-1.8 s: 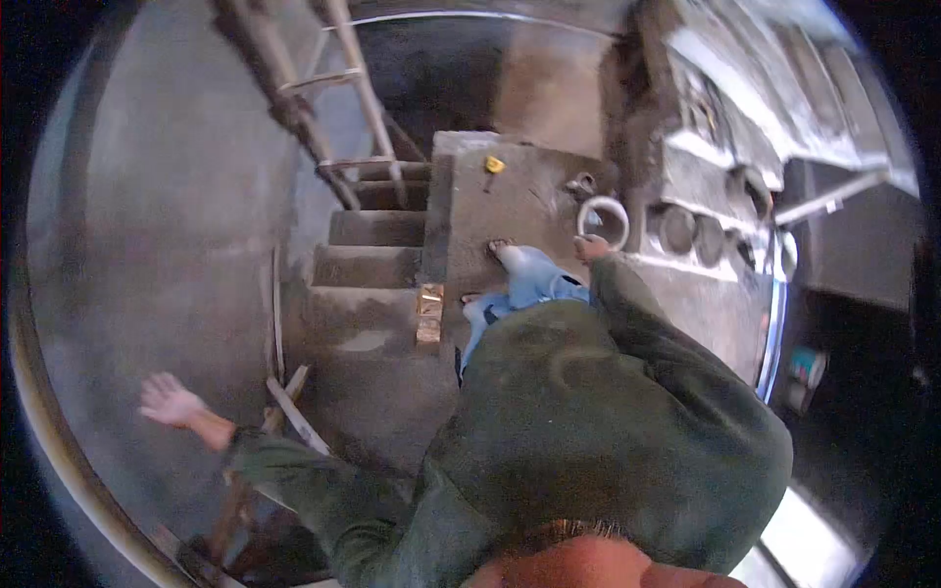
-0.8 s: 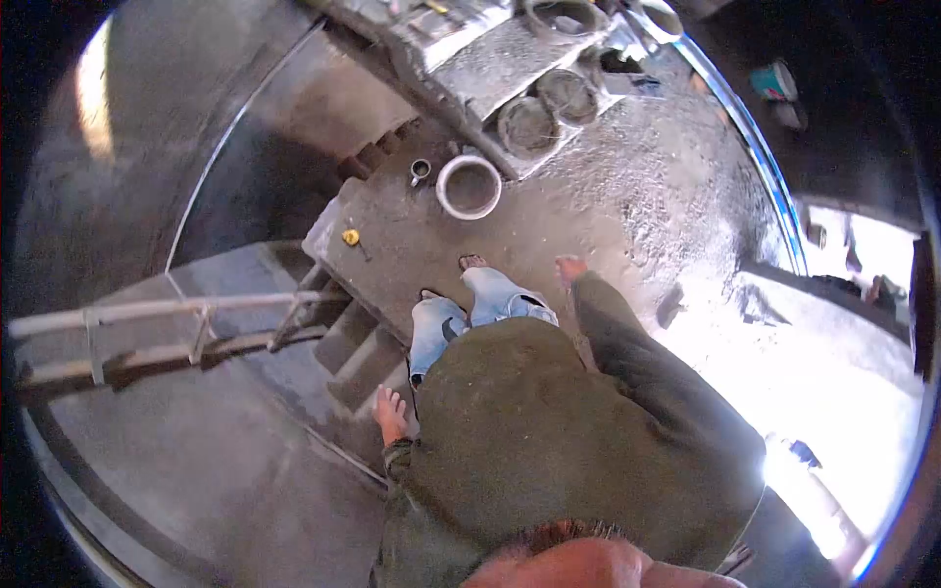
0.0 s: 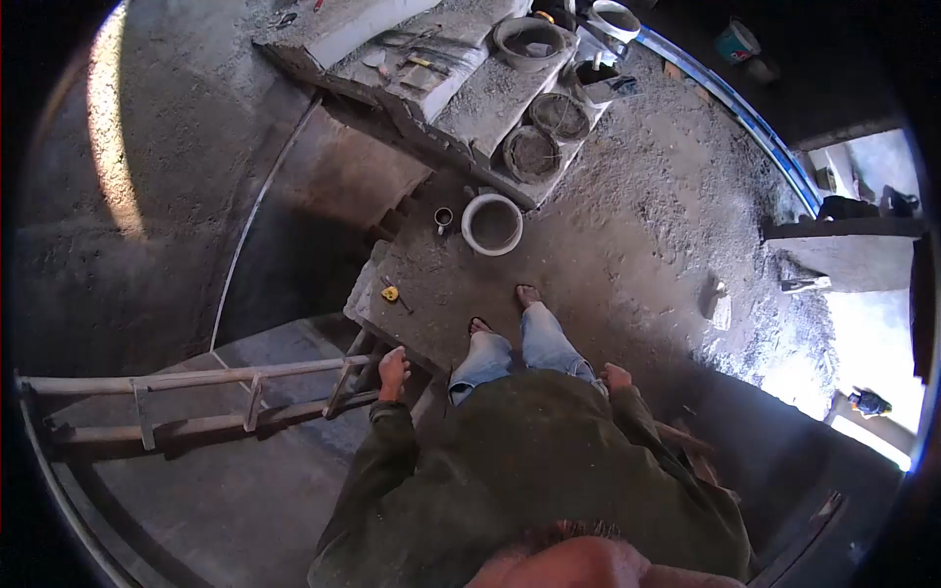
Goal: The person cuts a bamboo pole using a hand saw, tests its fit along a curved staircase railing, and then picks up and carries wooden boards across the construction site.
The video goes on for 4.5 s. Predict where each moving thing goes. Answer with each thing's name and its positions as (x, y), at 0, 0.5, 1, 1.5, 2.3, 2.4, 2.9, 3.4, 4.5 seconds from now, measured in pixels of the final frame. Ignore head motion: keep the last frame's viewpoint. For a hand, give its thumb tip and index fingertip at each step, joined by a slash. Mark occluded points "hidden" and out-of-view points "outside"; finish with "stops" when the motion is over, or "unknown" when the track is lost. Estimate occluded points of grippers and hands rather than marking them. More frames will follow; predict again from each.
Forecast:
left hand: (400, 347)/(403, 348) (452, 361)/(454, 364) (442, 293)/(439, 295) (434, 265)/(432, 263) (431, 268)/(429, 266) (432, 270)/(430, 267) (429, 249)/(427, 247) (429, 244)/(427, 243) (435, 233)/(429, 234)
right hand: (599, 365)/(602, 372) (630, 250)/(629, 253) (581, 274)/(589, 269) (544, 302)/(559, 289) (541, 299)/(555, 284) stops

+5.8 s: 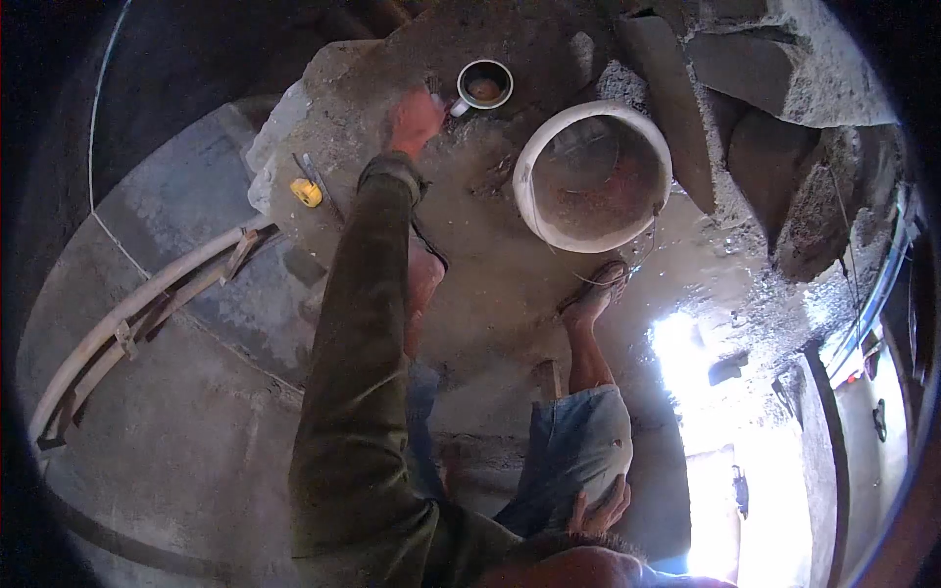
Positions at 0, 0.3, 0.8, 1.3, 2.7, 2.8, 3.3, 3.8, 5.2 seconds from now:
bunch of dark nails: hidden hidden hidden hidden hidden hidden hidden outside (848, 491)
left hand: (437, 100)/(425, 99) (374, 153)/(366, 157) (288, 314)/(295, 318) (296, 345)/(302, 351) (220, 502)/(234, 500) (202, 526)/(219, 523) unknown
right hand: (584, 492)/(623, 478) (537, 364)/(553, 338) (465, 110)/(462, 107) (462, 106)/(458, 111) unknown

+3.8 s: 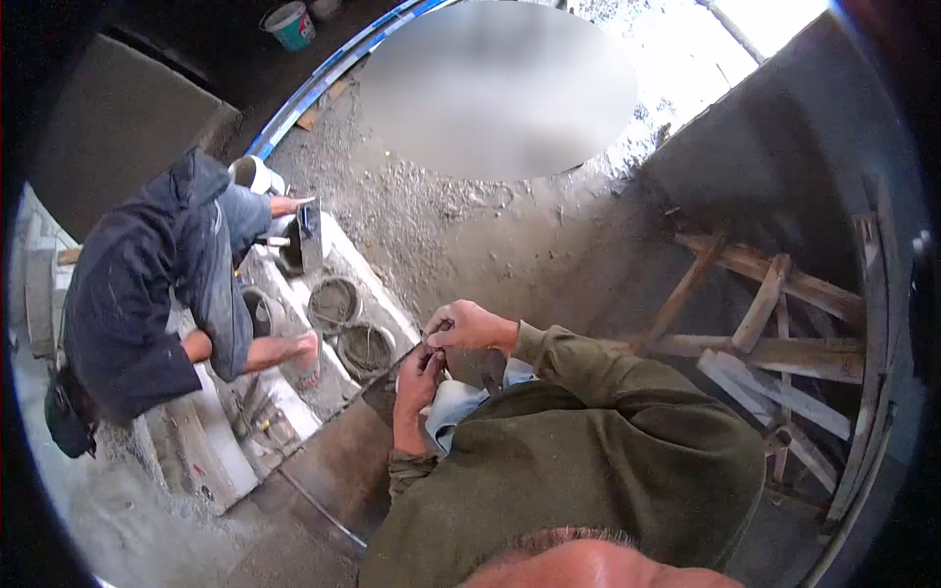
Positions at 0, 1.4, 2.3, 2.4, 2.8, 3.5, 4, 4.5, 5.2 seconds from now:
bunch of dark nails: (431, 350) outside outside outside outside outside outside (719, 12) (719, 20)
left hand: (440, 354)/(440, 355) outside outside outside outside outside outside (720, 13)/(719, 13) (719, 21)/(718, 21)
right hand: (436, 341)/(435, 333) outside (634, 65)/(629, 64) (657, 61)/(657, 67) (726, 38)/(725, 43) (742, 58)/(741, 62) (757, 77)/(757, 82) (741, 86)/(745, 92) (738, 88)/(740, 91)

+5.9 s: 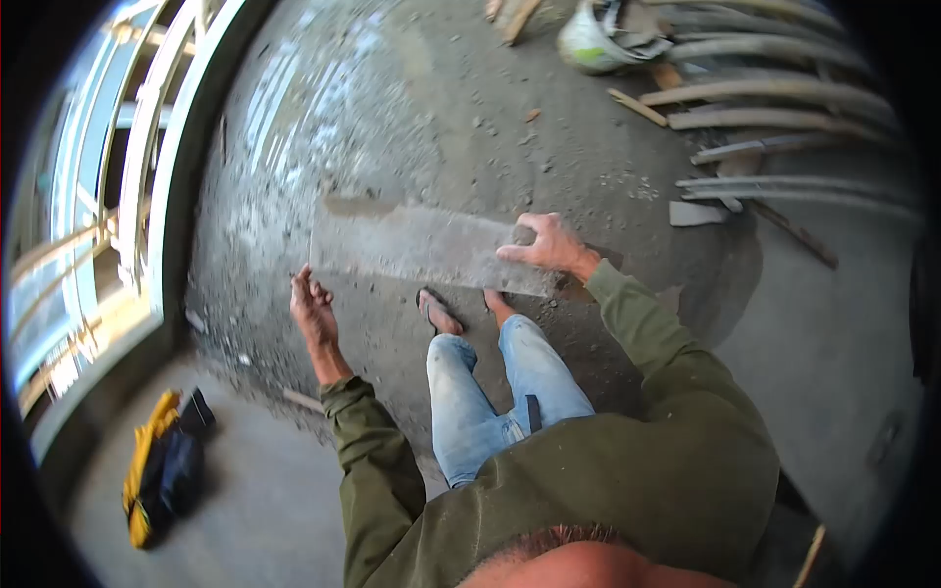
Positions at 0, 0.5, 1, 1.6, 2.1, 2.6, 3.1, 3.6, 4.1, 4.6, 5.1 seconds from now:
wide brown-stained plywood board: (448, 248) (541, 380) (597, 470) (597, 537) (599, 550) (607, 544) (635, 535) (646, 556) (649, 550) (655, 551) (659, 564)
left hand: (290, 280)/(307, 265) (458, 384)/(454, 366) (604, 497)/(590, 483) (615, 541)/(611, 530) (625, 570)/(615, 558) (613, 490)/(615, 471) (658, 531)/(657, 513) (684, 559)/(683, 549) (692, 548)/(680, 550) (687, 578)/(683, 572) outside/(679, 586)
right hand: (504, 253)/(521, 230) (578, 416)/(604, 380) (600, 490)/(621, 464) (606, 557)/(612, 550) (606, 562)/(606, 552) (616, 566)/(614, 559) (633, 560)/(616, 555) (633, 579)/(635, 571) (613, 576)/(615, 564) (611, 561)/(615, 549) (614, 570)/(622, 562)

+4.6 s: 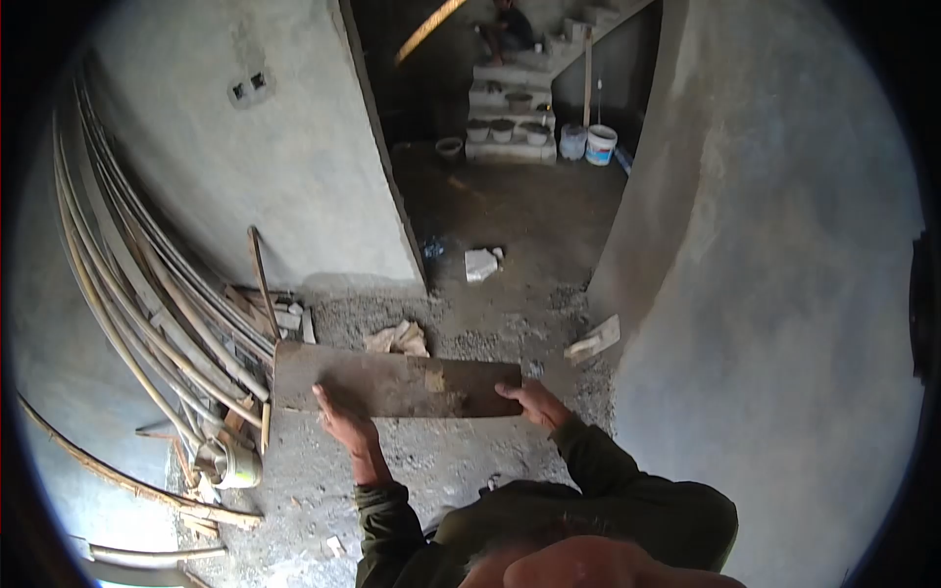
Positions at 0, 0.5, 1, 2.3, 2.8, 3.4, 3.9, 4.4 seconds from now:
wide brown-stained plywood board: (398, 385) (392, 381) (383, 371) (266, 447) (236, 537) (323, 585) (294, 587) outside
left hand: (316, 386)/(333, 380) (322, 380)/(341, 372) (337, 374)/(350, 367) (280, 450)/(291, 448) (256, 553)/(256, 559) (331, 581)/outside (297, 582)/outside outside
right hand: (498, 390)/(495, 381) (488, 396)/(500, 363) (478, 405)/(492, 386) (328, 464)/(309, 417) (417, 434)/(428, 431) (263, 399)/(271, 395) (254, 439)/(261, 434) (227, 457)/(235, 452)

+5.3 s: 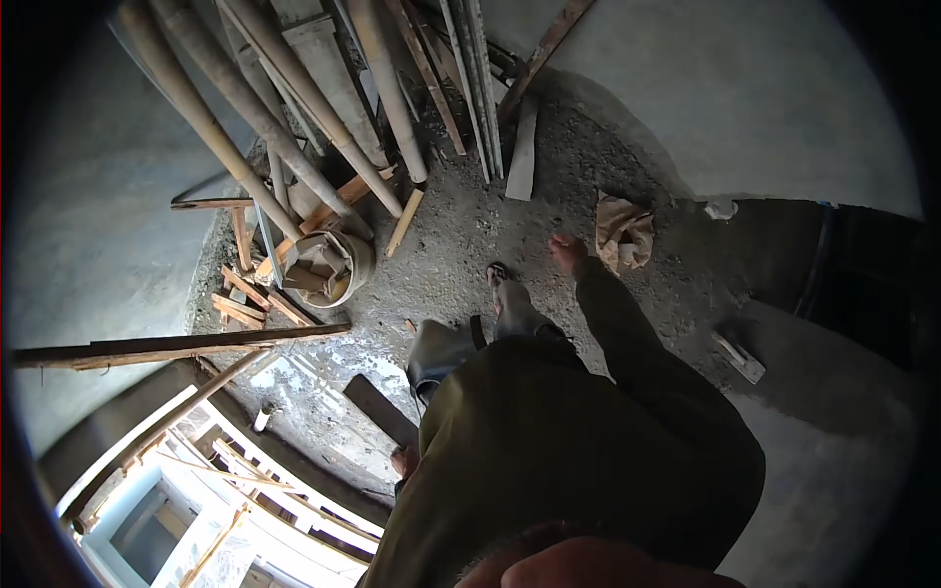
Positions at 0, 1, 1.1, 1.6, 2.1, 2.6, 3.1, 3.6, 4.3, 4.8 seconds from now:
wide brown-stained plywood board: (387, 416) (393, 311) (408, 326) (452, 375) (443, 328) (437, 328) (442, 332) (469, 334) (515, 389) (469, 423)
narrow pale gray board: (522, 150) (522, 150) (522, 150) (522, 150) (522, 154) (527, 151) (571, 169) (589, 173) (576, 168) (511, 211)
left hand: (410, 442)/(406, 450) (404, 328)/(398, 337) (424, 345)/(417, 356) (474, 396)/(465, 409) (458, 331)/(451, 341) (452, 329)/(446, 339) (463, 348)/(458, 359) (491, 350)/(487, 361) (536, 403)/(534, 411) (478, 429)/(485, 438)
right hand: (547, 245)/(554, 238) (592, 213)/(590, 217) (593, 202)/(593, 206) (566, 166)/(570, 167) (517, 175)/(537, 178) (530, 168)/(532, 172) (583, 175)/(593, 186) (604, 174)/(618, 185) (593, 159)/(604, 147) (519, 205)/(540, 181)

